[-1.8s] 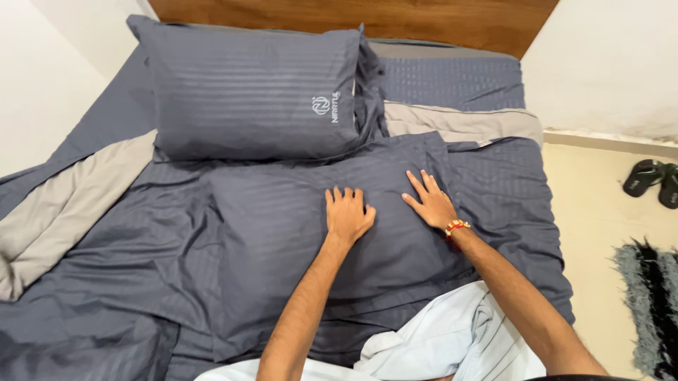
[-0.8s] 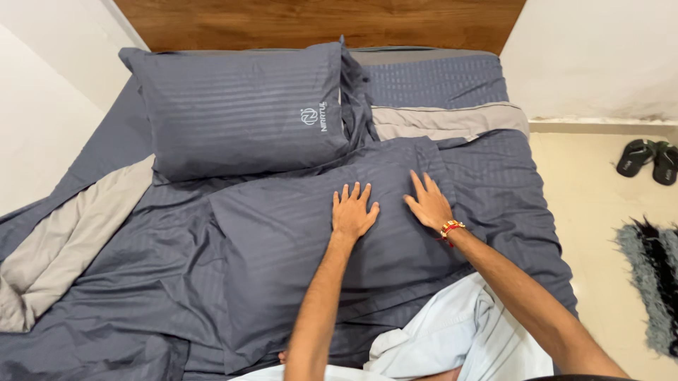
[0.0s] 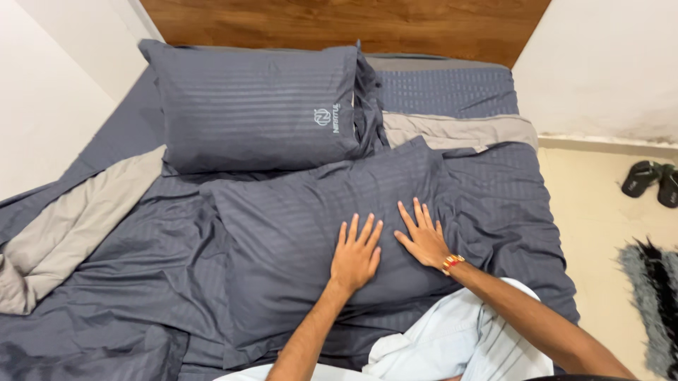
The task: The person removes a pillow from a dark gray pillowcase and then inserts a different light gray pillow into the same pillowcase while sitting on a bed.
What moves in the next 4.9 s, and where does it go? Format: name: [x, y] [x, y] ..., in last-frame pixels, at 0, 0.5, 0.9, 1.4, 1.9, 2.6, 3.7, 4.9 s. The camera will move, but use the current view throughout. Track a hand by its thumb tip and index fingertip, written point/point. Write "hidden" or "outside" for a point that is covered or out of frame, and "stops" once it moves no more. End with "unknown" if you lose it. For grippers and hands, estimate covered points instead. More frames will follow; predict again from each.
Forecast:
dark gray striped pillow with logo: [334, 241] [330, 238] [345, 234] [342, 232] [346, 228] [341, 219] [329, 243] [326, 242]
left hand: [379, 249]/[379, 222] [380, 243]/[380, 216] [327, 254]/[318, 225] [308, 265]/[299, 238] [305, 255]/[294, 228] [234, 245]/[228, 254] [289, 250]/[274, 222] [336, 221]/[322, 195]
right hand: [396, 236]/[401, 205] [395, 227]/[398, 202] [377, 249]/[373, 217] [392, 275]/[384, 237] [378, 257]/[375, 218] [433, 198]/[441, 210] [320, 265]/[316, 227] [354, 212]/[355, 188]

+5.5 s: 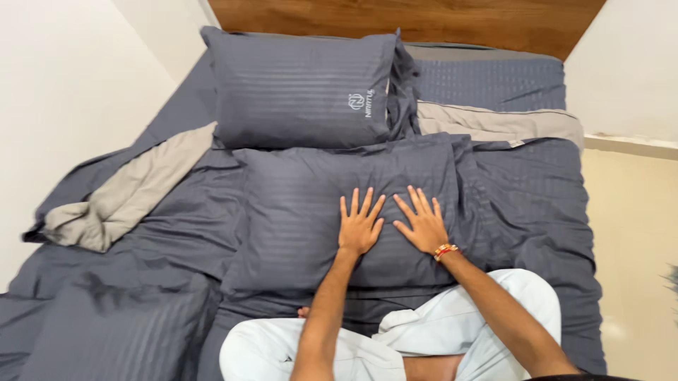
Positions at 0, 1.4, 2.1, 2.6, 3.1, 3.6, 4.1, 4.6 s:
dark gray striped pillow with logo: [350, 219] [355, 200] [276, 245] outside outside outside stops
dark gray striped pillow with logo: [302, 90] [302, 90] [302, 90] [302, 90] [302, 90] [302, 90] [302, 90] [369, 156]
left hand: [384, 220]/[385, 195] [274, 242]/[258, 245] [143, 336]/[126, 354] outside outside [232, 297]/[226, 283] [336, 265]/[331, 263] [237, 254]/[242, 245]
right hand: [394, 223]/[396, 194] [430, 195]/[440, 210] [383, 198]/[391, 210] [159, 345]/[126, 312] [252, 299]/[239, 282] [380, 240]/[375, 241] [355, 131]/[392, 122] [458, 120]/[461, 125]

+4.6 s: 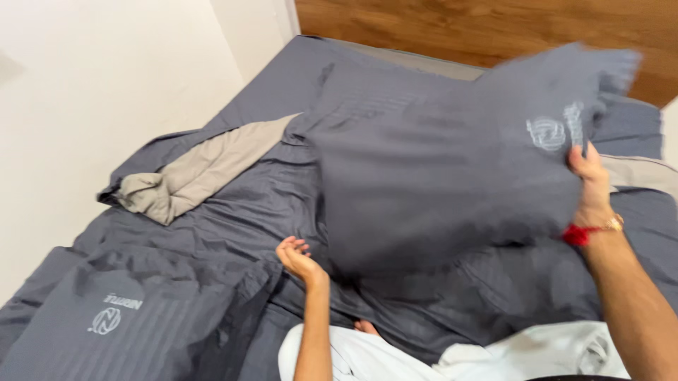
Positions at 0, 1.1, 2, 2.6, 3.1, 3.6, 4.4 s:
dark gray striped pillow with logo: [456, 169] [425, 245] [431, 241] [418, 246] [442, 162] [410, 209] [419, 213]
left hand: [293, 240]/[298, 232] [312, 233]/[300, 222] [367, 239]/[363, 212] [327, 235]/[313, 245] [314, 216]/[297, 211] [308, 220]/[301, 226] [364, 234]/[362, 210]
right hand: [568, 150]/[566, 156] [537, 243]/[547, 242] [474, 271]/[474, 235] [514, 232]/[522, 236] [565, 219]/[575, 219] [520, 237]/[535, 233] [434, 244]/[439, 214]

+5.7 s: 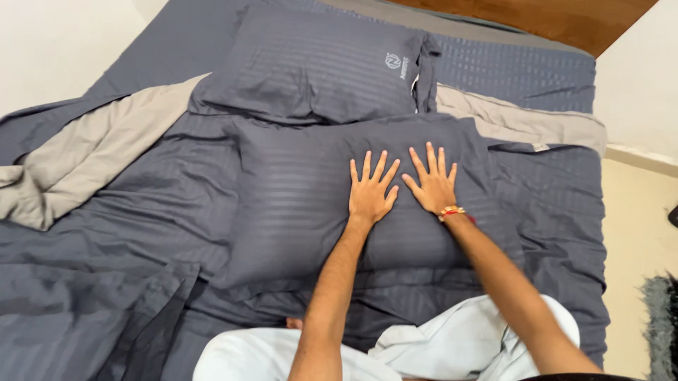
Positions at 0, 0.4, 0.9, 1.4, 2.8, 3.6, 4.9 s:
dark gray striped pillow with logo: [362, 199] [358, 206] [358, 202] [365, 209] [356, 211] [352, 210] [347, 217]
left hand: [398, 186]/[398, 158] [397, 195]/[396, 168] [394, 215]/[398, 188] [317, 232]/[317, 204] [242, 220]/[230, 221] [290, 219]/[279, 194] [387, 186]/[382, 159]
right hand: [402, 177]/[411, 148] [402, 185]/[411, 156] [405, 210]/[414, 179] [408, 231]/[407, 203] [461, 197]/[465, 200] [352, 242]/[351, 205] [389, 180]/[392, 154]

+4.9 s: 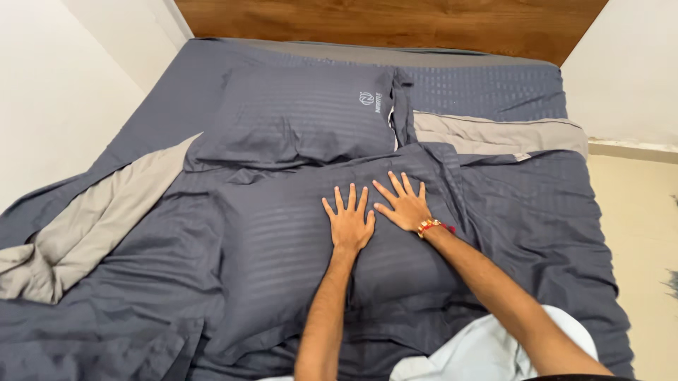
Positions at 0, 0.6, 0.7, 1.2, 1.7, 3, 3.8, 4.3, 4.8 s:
dark gray striped pillow with logo: [339, 246] [337, 243] [339, 243] [340, 248] [341, 245] [349, 254] [343, 231] [343, 235] [348, 248]
left hand: [373, 211]/[365, 185] [371, 221]/[365, 197] [374, 245]/[368, 221] [314, 264]/[302, 240] [298, 274]/[293, 246] [269, 258]/[248, 238] [225, 238]/[224, 253] [222, 271]/[210, 282] [299, 257]/[286, 233]
right hand: [375, 204]/[374, 178] [379, 214]/[380, 188] [388, 232]/[389, 206] [397, 237]/[392, 217] [399, 246]/[394, 220] [291, 299]/[276, 266] [445, 207]/[447, 215] [444, 217]/[445, 216] [379, 272]/[374, 241]

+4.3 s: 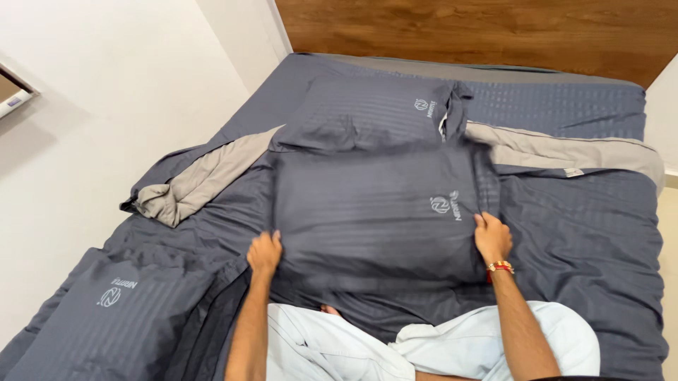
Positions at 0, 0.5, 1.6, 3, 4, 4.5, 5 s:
dark gray striped pillow with logo: [381, 217] [382, 223] [388, 165] [388, 213] [383, 214] [377, 224] [378, 217]
left hand: [278, 231]/[268, 239] [340, 226]/[332, 204] [278, 221]/[268, 224] [256, 246]/[258, 245] [353, 224]/[348, 199] [402, 215]/[397, 187] [401, 211]/[395, 183]
right hand: [480, 213]/[482, 213] [406, 247]/[406, 218] [529, 200]/[532, 204] [515, 202]/[526, 197] [406, 231]/[407, 202] [440, 207]/[450, 181] [446, 212]/[455, 184]

